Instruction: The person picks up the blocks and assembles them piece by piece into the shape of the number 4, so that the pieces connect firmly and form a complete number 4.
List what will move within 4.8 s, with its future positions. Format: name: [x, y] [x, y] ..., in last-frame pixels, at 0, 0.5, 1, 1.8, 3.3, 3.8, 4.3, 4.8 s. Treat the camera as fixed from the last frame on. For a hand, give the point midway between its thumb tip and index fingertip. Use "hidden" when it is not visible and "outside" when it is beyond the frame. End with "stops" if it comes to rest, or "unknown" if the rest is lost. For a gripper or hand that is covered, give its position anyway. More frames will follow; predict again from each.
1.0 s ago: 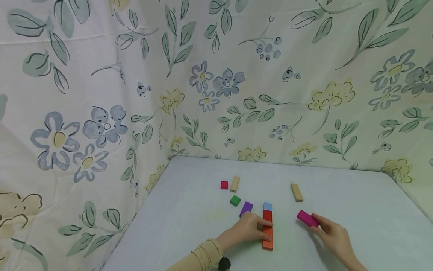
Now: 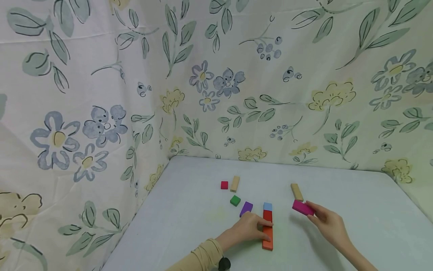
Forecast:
magenta rectangular block: [303, 209] [297, 202] [293, 199] [287, 198] [283, 205] [282, 206] stops
right hand: [308, 211] [302, 203] [299, 200] [291, 199] [287, 206] [286, 208] stops

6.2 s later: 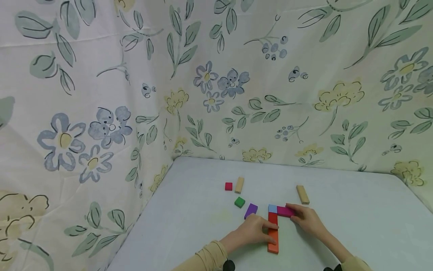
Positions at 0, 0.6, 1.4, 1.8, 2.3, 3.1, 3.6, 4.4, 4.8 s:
right hand: [289, 213] [288, 213] [289, 212] [291, 207] [296, 202] [312, 201] [308, 206] [307, 197] [308, 194]

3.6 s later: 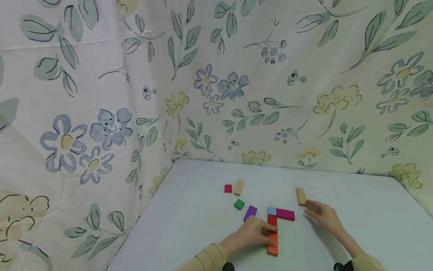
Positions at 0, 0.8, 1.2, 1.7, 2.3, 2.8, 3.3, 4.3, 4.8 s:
plain wooden rectangular block: [301, 196] [300, 196] [300, 196] [299, 196] [299, 197] [301, 197] [302, 192] [293, 179] [289, 173]
right hand: [307, 208] [306, 199] [307, 196] [304, 198] [303, 199] [305, 199] [306, 194] [298, 180] [294, 174]

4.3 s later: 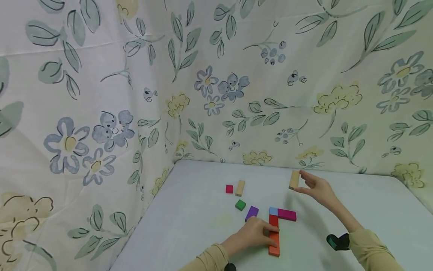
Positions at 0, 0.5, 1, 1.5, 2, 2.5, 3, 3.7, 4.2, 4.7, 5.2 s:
plain wooden rectangular block: [294, 179] [290, 173] [283, 175] [278, 181] [277, 188] [275, 192] [275, 195] [274, 196] stops
right hand: [299, 180] [295, 174] [288, 175] [282, 182] [280, 188] [278, 191] [277, 194] [275, 197] [275, 198] stops

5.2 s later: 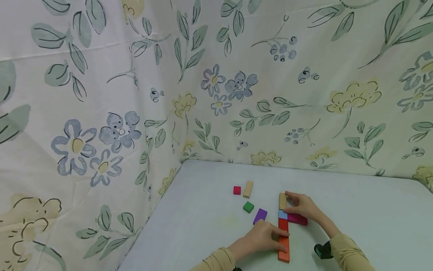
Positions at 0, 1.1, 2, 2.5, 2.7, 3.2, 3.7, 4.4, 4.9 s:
right hand: [284, 203] [284, 204] [289, 198] [288, 197] [289, 195] [291, 196] [287, 210] [286, 221] [286, 222]

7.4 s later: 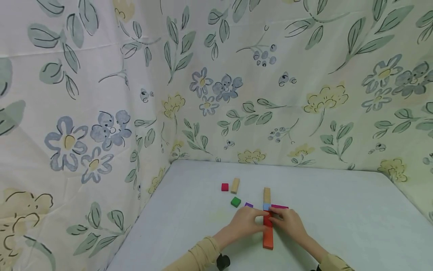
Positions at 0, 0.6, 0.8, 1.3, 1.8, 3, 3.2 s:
left hand: [270, 224] [255, 207] [252, 207] [248, 212] stops

